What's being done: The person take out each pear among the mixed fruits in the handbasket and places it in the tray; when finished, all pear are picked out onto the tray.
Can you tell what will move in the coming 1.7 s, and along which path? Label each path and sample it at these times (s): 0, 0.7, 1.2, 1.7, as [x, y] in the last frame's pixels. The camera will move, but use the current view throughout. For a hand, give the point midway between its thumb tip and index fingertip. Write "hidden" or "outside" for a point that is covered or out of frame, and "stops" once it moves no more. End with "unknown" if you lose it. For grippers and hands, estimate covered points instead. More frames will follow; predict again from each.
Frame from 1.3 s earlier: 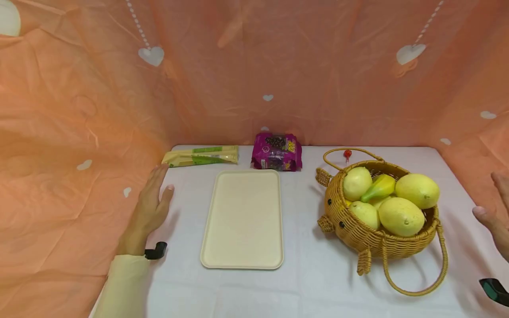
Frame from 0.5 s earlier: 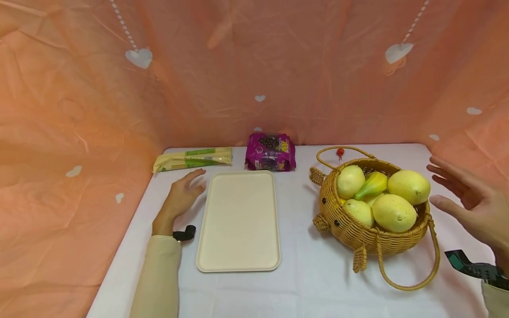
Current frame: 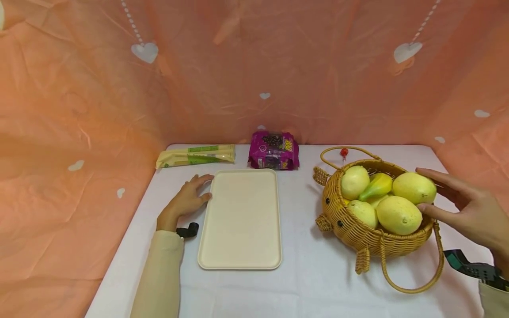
pale yellow pear: [414, 188] [415, 187] [432, 182] [358, 180]
right hand: [418, 191] [422, 185] [432, 180] [359, 182]

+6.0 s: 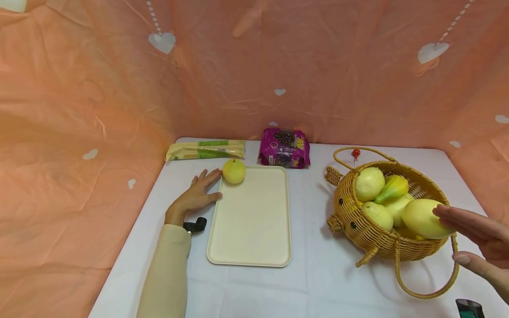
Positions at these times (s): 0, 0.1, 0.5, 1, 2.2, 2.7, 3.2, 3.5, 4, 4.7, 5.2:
pale yellow pear: [425, 218] [417, 219] [417, 219] [417, 219] [439, 223] [414, 224] [340, 211] [308, 207] [260, 190] [258, 163] [260, 169]
right hand: [442, 227] [452, 223] [442, 219] [417, 218] [434, 220] [410, 223] [335, 210] [300, 207] [253, 190] [252, 161] [256, 165]

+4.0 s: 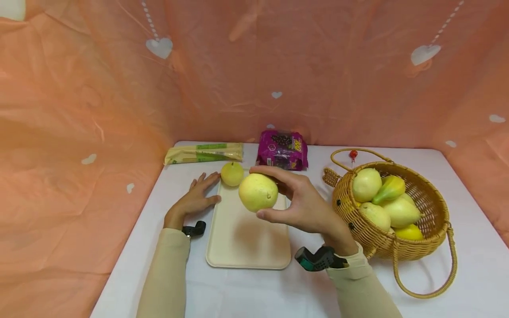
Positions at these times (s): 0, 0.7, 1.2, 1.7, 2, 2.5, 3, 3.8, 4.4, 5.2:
pale yellow pear: [258, 193] [256, 165] [258, 171] [255, 175] stops
right hand: [251, 193] [249, 163] [254, 168] [250, 171] [250, 171] [251, 171] [307, 213] [398, 220] [379, 220] [364, 214]

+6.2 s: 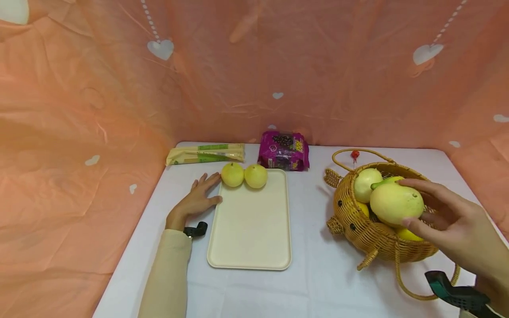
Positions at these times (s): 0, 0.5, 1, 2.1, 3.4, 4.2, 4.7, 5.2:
pale yellow pear: [396, 204] [327, 192] [267, 187] [232, 192] [230, 197] stops
right hand: [400, 202] [328, 193] [265, 186] [228, 189] [232, 196] [363, 221] [425, 208] [408, 213]

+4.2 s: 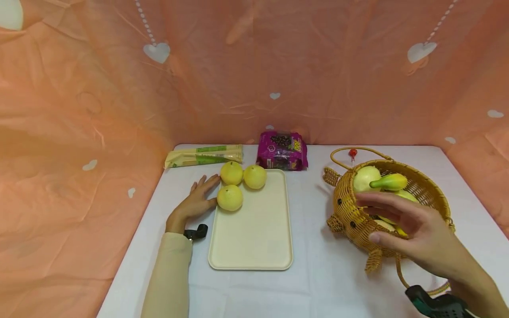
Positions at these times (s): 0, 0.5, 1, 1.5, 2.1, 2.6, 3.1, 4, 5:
pale yellow pear: [400, 203] [400, 203] [400, 203] [395, 209] [390, 208] [390, 206] [406, 198] [342, 196] [264, 181]
right hand: [363, 218] [423, 204] [407, 209] [394, 211] [386, 208] [385, 208] [402, 196] [341, 194] [261, 180]

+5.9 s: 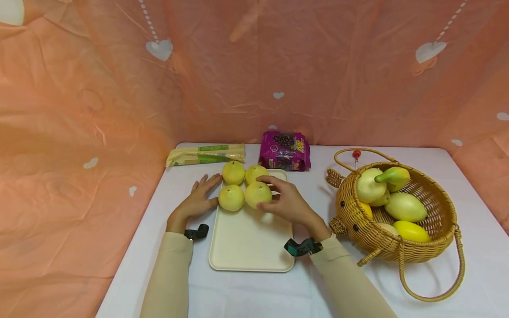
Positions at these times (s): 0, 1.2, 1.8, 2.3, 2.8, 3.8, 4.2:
small yellow-green squash: [395, 178] [395, 178] [395, 178] [395, 178] [395, 178] [395, 170] [400, 168]
right hand: [253, 193] [253, 195] [257, 191] [294, 218] [397, 215] [378, 194] [367, 187]

